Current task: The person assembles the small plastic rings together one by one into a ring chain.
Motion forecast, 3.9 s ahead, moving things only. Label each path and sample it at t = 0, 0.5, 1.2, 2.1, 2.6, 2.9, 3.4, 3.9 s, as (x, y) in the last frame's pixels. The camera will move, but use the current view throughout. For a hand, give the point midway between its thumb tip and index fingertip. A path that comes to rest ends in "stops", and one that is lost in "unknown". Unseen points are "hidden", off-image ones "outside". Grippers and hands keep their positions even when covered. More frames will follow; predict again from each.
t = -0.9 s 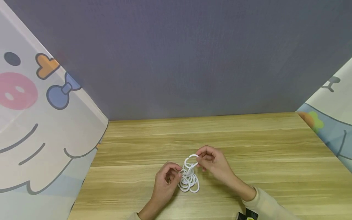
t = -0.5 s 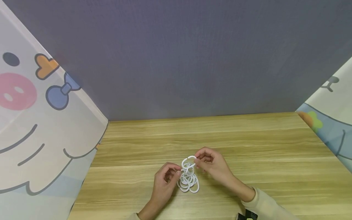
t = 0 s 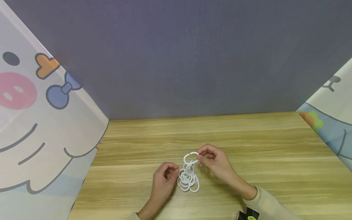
white plastic ring chain: (189, 174) (190, 174) (191, 174) (190, 167) (193, 173) (195, 174) stops
left hand: (178, 173) (178, 181) (176, 185) (163, 170) (169, 183) (172, 183) (181, 173) (187, 172)
right hand: (197, 160) (201, 159) (210, 156) (223, 151) (226, 154) stops

